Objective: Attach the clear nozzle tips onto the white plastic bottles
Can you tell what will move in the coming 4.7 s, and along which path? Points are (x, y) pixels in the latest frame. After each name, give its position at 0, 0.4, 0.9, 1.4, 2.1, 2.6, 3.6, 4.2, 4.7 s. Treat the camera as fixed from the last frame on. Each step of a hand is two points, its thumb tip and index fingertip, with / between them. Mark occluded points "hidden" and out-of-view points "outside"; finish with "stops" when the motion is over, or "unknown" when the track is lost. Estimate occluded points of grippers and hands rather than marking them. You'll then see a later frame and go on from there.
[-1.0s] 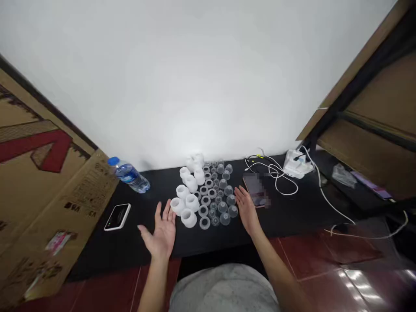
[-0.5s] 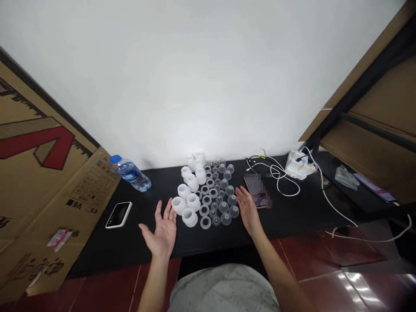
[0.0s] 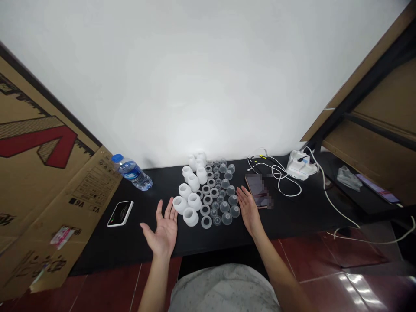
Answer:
left hand: (139, 223)/(162, 199) (136, 225)/(160, 201) (139, 220)/(164, 201) (139, 219)/(164, 202) (139, 220)/(163, 202) (139, 220)/(163, 202) (139, 221)/(163, 202) (136, 222)/(161, 202) (160, 228)/(169, 226)
right hand: (250, 195)/(242, 187) (249, 196)/(242, 187) (248, 196)/(242, 187) (244, 194)/(241, 186) (250, 198)/(270, 184) (257, 200)/(276, 187) (257, 200)/(275, 187) (256, 197)/(250, 187) (240, 203)/(243, 189)

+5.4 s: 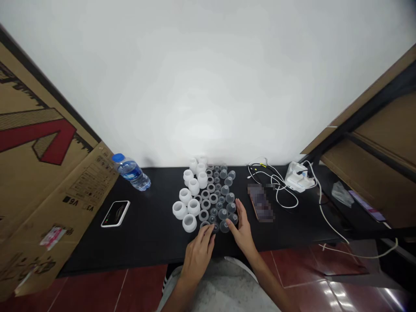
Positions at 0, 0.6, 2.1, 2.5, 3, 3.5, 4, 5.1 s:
clear screw collar ring: (205, 227) (206, 227) (212, 230) (212, 232) (212, 232) (210, 232) (203, 233) (209, 237)
clear nozzle tip: (215, 228) (216, 227) (216, 230) (215, 230) (214, 231) (212, 231) (205, 234) (212, 237)
left hand: (214, 237)/(216, 225) (206, 235)/(210, 227) (208, 232)/(212, 224) (207, 233)/(213, 225) (214, 243)/(216, 227) (210, 239)/(214, 228) (205, 236)/(208, 232) (214, 239)/(208, 231)
right hand: (228, 220)/(238, 200) (216, 228)/(214, 226) (218, 231)/(218, 231) (217, 228)/(214, 222) (217, 229)/(211, 228) (216, 228)/(209, 227) (211, 240)/(203, 230) (221, 244)/(212, 236)

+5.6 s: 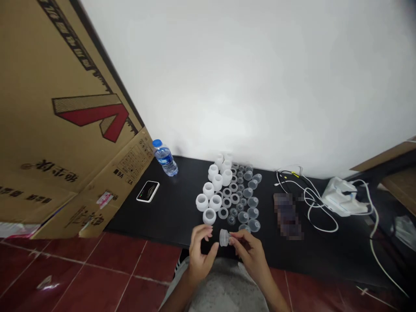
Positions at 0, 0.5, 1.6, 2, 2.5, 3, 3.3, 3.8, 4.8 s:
white plastic bottle: (209, 217) (208, 225) (212, 226) (212, 227) (214, 229) stops
clear screw collar ring: (224, 237) (230, 227) (229, 229) (230, 231) (231, 232) (230, 232) (230, 231) (231, 233) (230, 226)
clear nozzle tip: (229, 238) (234, 229) (234, 230) (235, 231) (237, 233) (236, 233) (237, 232) (236, 234) (235, 224)
left hand: (214, 239)/(212, 230) (211, 227)/(207, 218) (208, 229)/(205, 214) (209, 230)/(206, 219) (213, 237)/(208, 219) (213, 236)/(208, 218) (212, 235)/(208, 217) (213, 235)/(209, 219) (216, 237)/(214, 224)
right hand: (230, 237)/(229, 240) (238, 232)/(237, 232) (239, 232)/(237, 230) (238, 233)/(237, 233) (241, 228)/(245, 246) (239, 229)/(244, 245) (232, 238)/(235, 223) (230, 240)/(229, 228) (227, 231)/(230, 216)

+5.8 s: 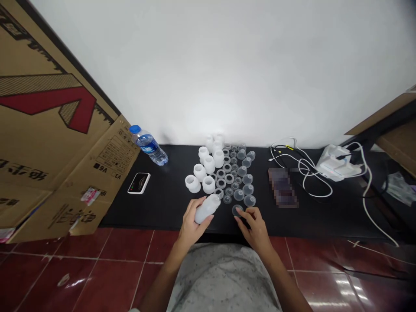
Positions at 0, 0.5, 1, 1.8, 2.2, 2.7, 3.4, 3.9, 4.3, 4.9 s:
white plastic bottle: (205, 210) (196, 205) (199, 207) (209, 209) (209, 211) (211, 214) (219, 216) (210, 212) (186, 206) (171, 177)
clear screw collar ring: (214, 201) (212, 204) (215, 208) (225, 211) (226, 212) (227, 216) (232, 218) (211, 209) (183, 202) (167, 172)
clear nozzle tip: (218, 198) (220, 203) (222, 209) (232, 211) (233, 212) (234, 216) (238, 220) (212, 208) (183, 200) (165, 170)
clear plastic cap: (237, 211) (232, 214) (236, 210) (234, 211) (234, 212) (234, 216) (239, 220) (212, 208) (183, 200) (165, 170)
left hand: (209, 213)/(205, 200) (200, 207)/(193, 196) (201, 208)/(195, 195) (208, 211)/(205, 199) (207, 211)/(206, 201) (209, 213)/(208, 206) (215, 218)/(219, 207) (216, 215)/(213, 208) (191, 206)/(189, 201) (176, 180)/(171, 175)
right hand: (238, 217)/(235, 210) (233, 216)/(232, 210) (243, 209)/(244, 207) (236, 215)/(238, 208) (234, 217)/(235, 207) (232, 219)/(233, 215) (238, 215)/(235, 213) (231, 219)/(229, 215) stops

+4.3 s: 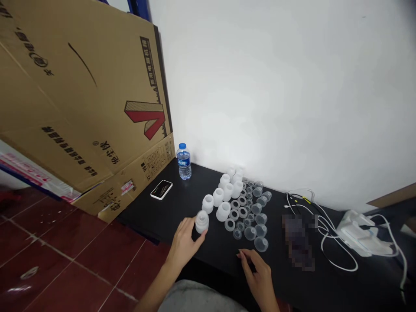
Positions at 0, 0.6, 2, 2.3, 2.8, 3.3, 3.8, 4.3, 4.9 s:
white plastic bottle: (202, 224) (193, 193) (197, 189) stops
clear screw collar ring: (202, 219) (193, 187) (195, 182) stops
clear nozzle tip: (202, 217) (192, 185) (194, 179) stops
clear plastic cap: (202, 217) (192, 185) (194, 179) stops
clear screw collar ring: (229, 224) (229, 224) (227, 233) (228, 233) (231, 240) (234, 243) stops
clear nozzle tip: (237, 234) (237, 234) (236, 238) (238, 238) (235, 241) stops
left hand: (203, 228)/(201, 222) (195, 198)/(190, 191) (226, 238)/(228, 238) (226, 240)/(228, 240) (229, 247)/(228, 241) (228, 248)/(236, 240) (227, 244)/(232, 245) stops
right hand: (242, 255)/(238, 254) (243, 254)/(238, 253) (239, 245)/(235, 238) (241, 243)/(239, 238) (238, 251)/(236, 240) (235, 251)/(236, 237) (235, 250)/(235, 238) stops

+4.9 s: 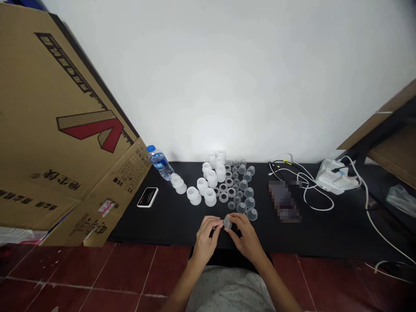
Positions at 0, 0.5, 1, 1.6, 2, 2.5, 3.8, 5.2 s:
white plastic bottle: (210, 198) (210, 198) (210, 198) (210, 198) (210, 198) (210, 198) (209, 214) (210, 210)
clear nozzle tip: (225, 223) (225, 222) (225, 222) (225, 221) (226, 222) (223, 220) (232, 224) (235, 218)
left hand: (218, 225)/(223, 225) (217, 222)/(221, 224) (218, 222)/(221, 223) (219, 221)/(222, 221) (220, 221)/(223, 222) (208, 217)/(208, 211) (212, 216)/(208, 205) (204, 212)/(200, 202)
right hand: (229, 228)/(226, 219) (229, 229)/(226, 219) (229, 227)/(229, 217) (229, 228)/(228, 218) (230, 227)/(229, 217) (228, 230)/(229, 220) (228, 229)/(231, 223) (235, 221)/(235, 219)

